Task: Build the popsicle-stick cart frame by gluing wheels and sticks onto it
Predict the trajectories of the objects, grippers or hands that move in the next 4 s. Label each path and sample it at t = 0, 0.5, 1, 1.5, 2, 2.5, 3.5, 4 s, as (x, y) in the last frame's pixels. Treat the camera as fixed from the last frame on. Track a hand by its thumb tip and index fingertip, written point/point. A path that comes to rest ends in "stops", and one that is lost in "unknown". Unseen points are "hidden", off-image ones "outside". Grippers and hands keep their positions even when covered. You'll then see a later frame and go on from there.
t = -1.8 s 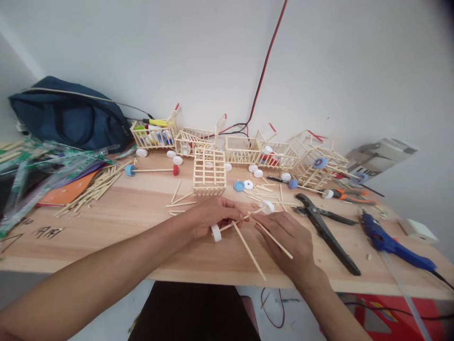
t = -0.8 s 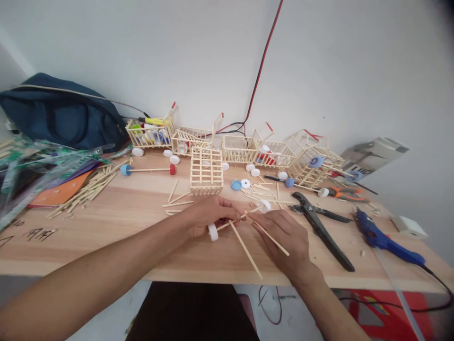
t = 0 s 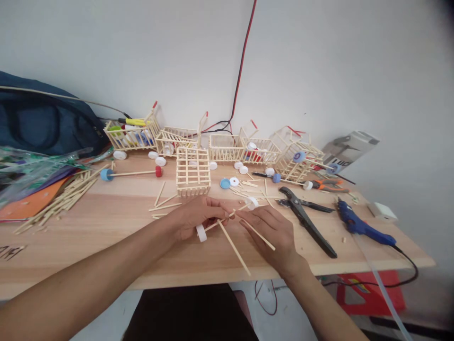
stick chassis with white bottle-cap wheels: (228, 219) (227, 219) (228, 220) (228, 220) (227, 221) (227, 222) (242, 211) (235, 212)
left hand: (230, 220)/(232, 218) (230, 219)/(231, 219) (231, 220)/(233, 221) (232, 220)/(233, 221) (233, 222)/(233, 222) (234, 223)/(232, 223) (240, 210)/(237, 212) (227, 212)/(229, 212)
right hand: (245, 223)/(235, 213) (245, 222)/(234, 212) (243, 221)/(237, 215) (245, 220)/(237, 213) (245, 220)/(238, 215) (247, 219)/(237, 215) (254, 213)/(250, 211) (248, 213)/(248, 219)

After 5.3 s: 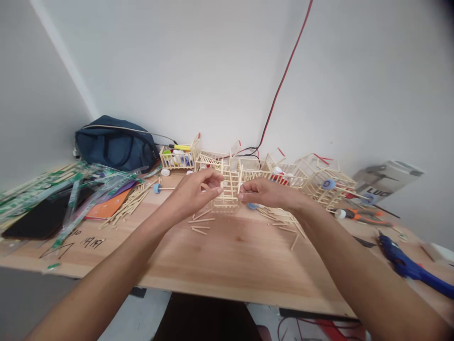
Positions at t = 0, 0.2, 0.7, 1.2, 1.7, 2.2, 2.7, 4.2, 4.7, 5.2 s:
left hand: (222, 189)/(224, 182) (219, 189)/(224, 188) (218, 198)/(226, 193) (214, 205)/(219, 190) (211, 207)/(224, 190) (211, 207)/(228, 189) (213, 205)/(230, 191) (215, 204)/(227, 200) (217, 203)/(223, 202) (215, 207)/(224, 206)
right hand: (239, 201)/(247, 204) (238, 201)/(246, 205) (239, 203)/(242, 206) (243, 204)/(245, 207) (243, 204)/(246, 203) (241, 202)/(243, 194) (239, 204)/(242, 188) (244, 205)/(244, 195) (242, 205)/(245, 204) (242, 205)/(245, 205)

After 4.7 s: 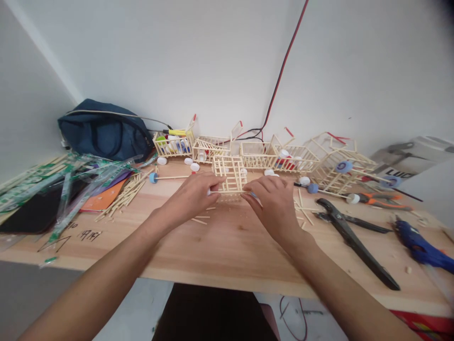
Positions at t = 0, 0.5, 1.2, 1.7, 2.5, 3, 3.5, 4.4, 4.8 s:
left hand: (215, 192)/(222, 191) (214, 196)/(223, 194) (216, 198)/(223, 198) (217, 197)/(228, 191) (223, 197)/(228, 184) (224, 197)/(230, 182) (228, 200)/(231, 183) (229, 201)/(230, 185) (227, 197)/(230, 185)
right hand: (243, 192)/(246, 192) (243, 193)/(246, 192) (240, 198)/(243, 182) (235, 197)/(236, 176) (235, 197)/(236, 177) (236, 198)/(237, 177) (237, 197)/(236, 179) stops

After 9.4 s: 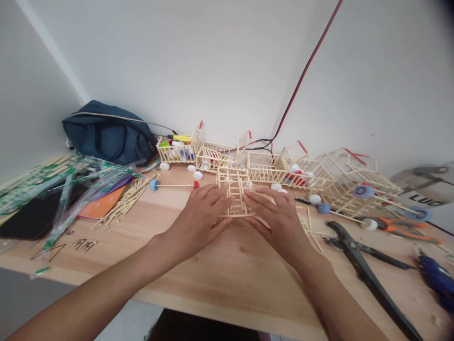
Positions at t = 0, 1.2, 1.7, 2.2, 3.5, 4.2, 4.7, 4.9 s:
left hand: (228, 216)/(235, 203) (227, 218)/(234, 201) (227, 217)/(233, 201) (226, 217)/(232, 200) (228, 216)/(234, 202) (228, 216)/(235, 197) (228, 216)/(236, 194) (229, 216)/(235, 193)
right hand: (247, 214)/(243, 198) (248, 217)/(242, 199) (249, 217)/(243, 201) (247, 218)/(251, 216) (248, 214)/(253, 213) (249, 216)/(252, 214) (249, 218)/(248, 198) (249, 217)/(246, 200)

